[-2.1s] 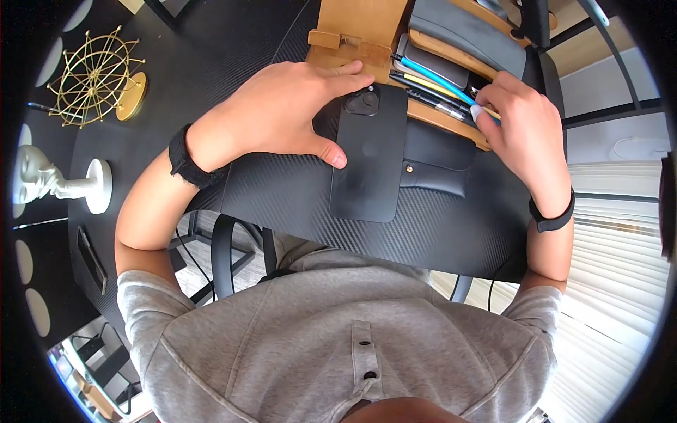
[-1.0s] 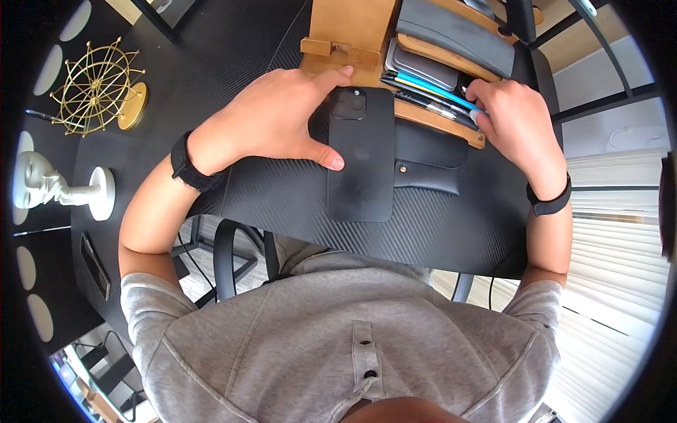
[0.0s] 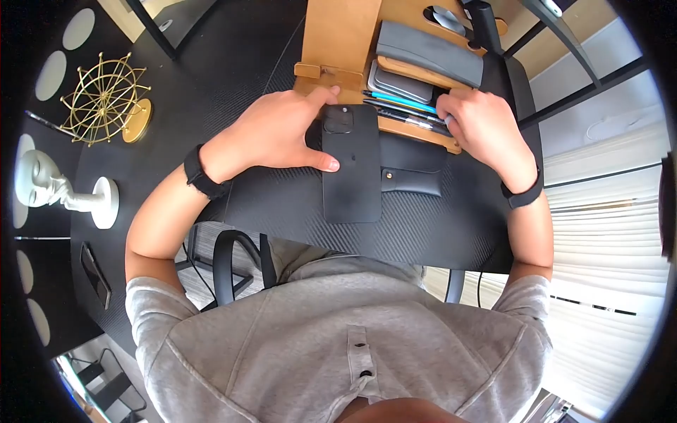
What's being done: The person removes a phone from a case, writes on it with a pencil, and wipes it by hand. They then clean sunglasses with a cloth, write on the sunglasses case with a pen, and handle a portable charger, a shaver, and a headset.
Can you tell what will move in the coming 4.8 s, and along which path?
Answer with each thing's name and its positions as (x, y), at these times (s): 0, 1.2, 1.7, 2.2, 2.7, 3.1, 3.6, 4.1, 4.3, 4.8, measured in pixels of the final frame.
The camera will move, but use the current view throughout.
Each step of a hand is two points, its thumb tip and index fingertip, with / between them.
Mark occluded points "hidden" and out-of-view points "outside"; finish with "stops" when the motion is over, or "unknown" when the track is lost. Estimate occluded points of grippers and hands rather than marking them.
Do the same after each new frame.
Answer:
blue pencil: (415, 105) (409, 117) (421, 111) (415, 115) (413, 113) (420, 99) (429, 95) (428, 100) (425, 107) (421, 100)
left hand: (328, 164)/(331, 93) (328, 161)/(330, 95) (327, 146)/(333, 88) (327, 147)/(351, 66) (323, 149)/(347, 69) (316, 168)/(345, 71) (313, 176)/(346, 73) (316, 175)/(353, 76) (315, 175)/(350, 77) (314, 176)/(347, 78)
right hand: (453, 116)/(451, 116) (413, 150)/(420, 146) (424, 141)/(430, 136) (419, 146)/(422, 136) (419, 147)/(418, 133) (411, 167)/(417, 116) (410, 174)/(415, 103) (406, 180)/(412, 117) stops

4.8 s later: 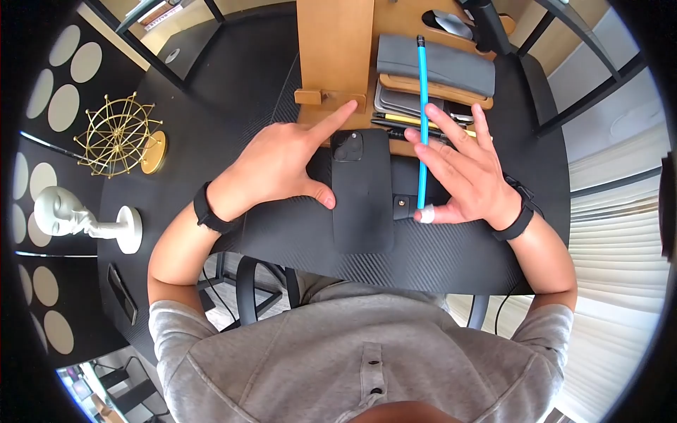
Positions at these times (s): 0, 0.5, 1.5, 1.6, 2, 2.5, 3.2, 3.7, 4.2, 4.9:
blue pencil: (424, 122) (420, 125) (416, 129) (418, 128) (416, 132) (415, 134) (412, 138) (412, 136) (412, 136) (421, 144)
left hand: (323, 207)/(348, 103) (323, 207)/(348, 104) (327, 209)/(352, 104) (326, 209)/(350, 104) (327, 207)/(352, 103) (325, 207)/(353, 101) (325, 208)/(353, 103) (326, 208)/(352, 103) (324, 207)/(352, 103) (325, 204)/(350, 125)
right hand: (413, 210)/(416, 142) (414, 212)/(413, 145) (413, 216)/(410, 146) (414, 215)/(411, 144) (415, 215)/(410, 147) (417, 215)/(411, 150) (416, 215)/(411, 153) (415, 215)/(409, 152) (416, 215)/(409, 152) (417, 208)/(419, 165)

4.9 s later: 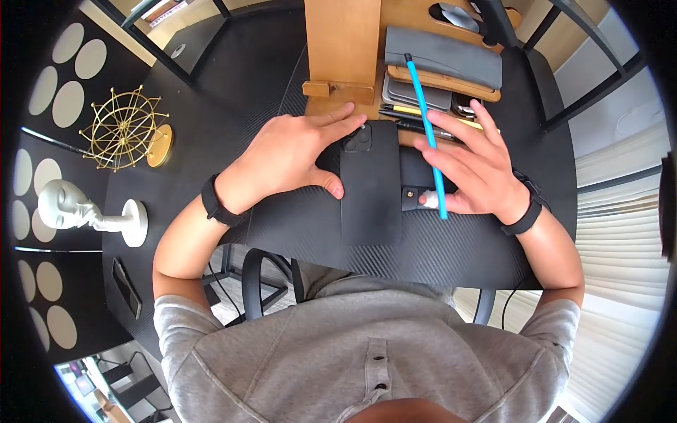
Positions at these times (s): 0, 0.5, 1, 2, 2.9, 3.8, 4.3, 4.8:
black smartphone: (371, 182) (376, 181) (379, 176) stops
blue pencil: (429, 134) (440, 174) (434, 210) (458, 185) (447, 206) (443, 207) (446, 213) (450, 212)
left hand: (333, 195)/(358, 116) (338, 193)/(355, 115) (346, 187)/(358, 111) (366, 210)/(352, 112) (351, 155)/(356, 111) unknown
right hand: (426, 198)/(428, 154) (466, 203)/(442, 178) (432, 211)/(431, 213) (501, 185)/(466, 192) (447, 198)/(444, 208) (440, 202)/(441, 211) (439, 209)/(443, 215) (444, 210)/(446, 215)

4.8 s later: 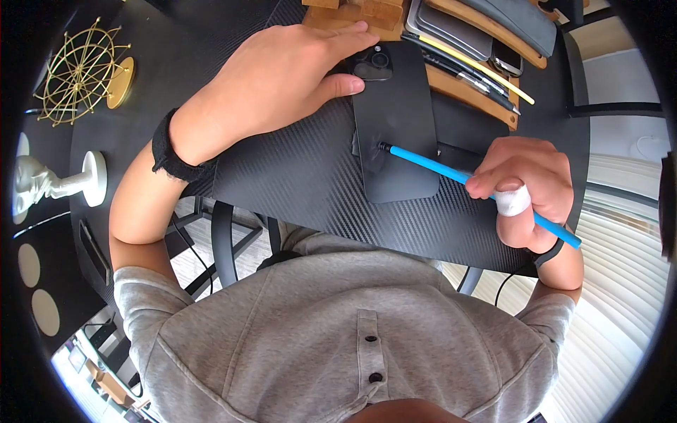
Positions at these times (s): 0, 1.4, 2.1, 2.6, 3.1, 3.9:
blue pencil: (483, 187) (487, 187) (510, 171) (511, 181) stops
right hand: (478, 184)/(476, 189) (489, 180)/(483, 191) (542, 157)/(509, 177) (536, 166)/(511, 188) (534, 168)/(512, 189) (537, 172)/(510, 190)

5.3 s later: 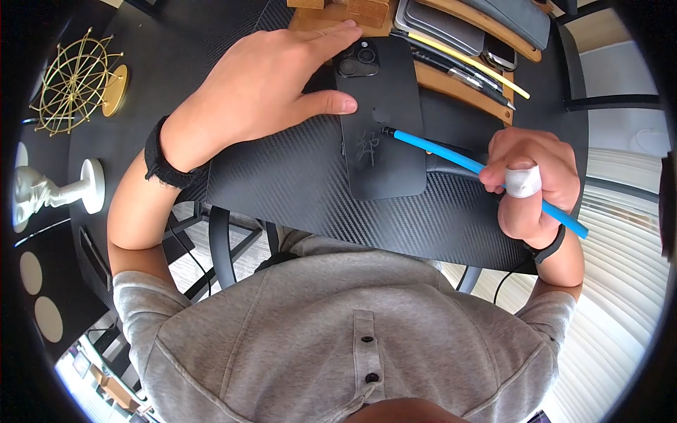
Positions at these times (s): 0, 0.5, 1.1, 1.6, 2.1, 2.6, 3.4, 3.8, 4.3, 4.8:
blue pencil: (491, 173) (485, 183) (487, 186) (488, 189) (505, 171) (499, 188) (508, 175) (506, 192) (504, 182) (530, 188)
left hand: (337, 107)/(353, 30) (338, 105)/(356, 29) (358, 108)/(352, 26) (358, 110)/(350, 28) (350, 107)/(342, 29) (350, 108)/(339, 30) (349, 108)/(341, 28) (355, 111)/(347, 27) (347, 109)/(342, 29) (354, 112)/(346, 28)
right hand: (494, 163)/(490, 176) (492, 172)/(490, 184) (511, 177)/(500, 193) (527, 185)/(499, 192) (521, 165)/(516, 181) (545, 181)/(516, 200) (557, 165)/(526, 192) (550, 196)/(527, 208) (553, 184)/(523, 199) (600, 214)/(553, 222)

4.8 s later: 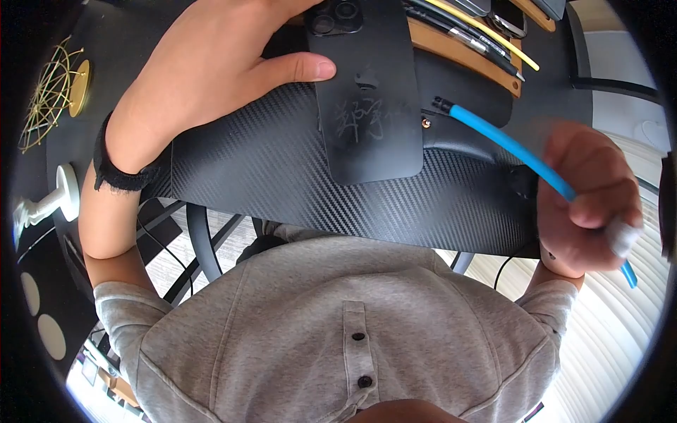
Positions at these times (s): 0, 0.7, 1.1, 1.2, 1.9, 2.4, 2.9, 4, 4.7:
black smartphone: (367, 84) (370, 84) (369, 81) (370, 82) (366, 84) (353, 84) (340, 103) (346, 72) (337, 98)
blue pencil: (559, 184) (551, 78) (504, 34) (499, 35) (485, 8) (456, 24) (456, 24) (456, 24) (448, 21)
left hand: (329, 77)/outside (324, 75)/outside (315, 79)/outside (317, 79)/outside (311, 78)/outside (298, 67)/outside (292, 83)/(313, 2) (291, 60)/outside (291, 87)/outside
right hand: (631, 226)/(573, 220) (540, 84)/(550, 83) (509, 56)/(495, 29) (512, 55)/(490, 22) (515, 56)/(494, 27) (447, 133)/(449, 79) (415, 191)/(412, 124) (484, 89)/(499, 60) (501, 60)/(479, 24)

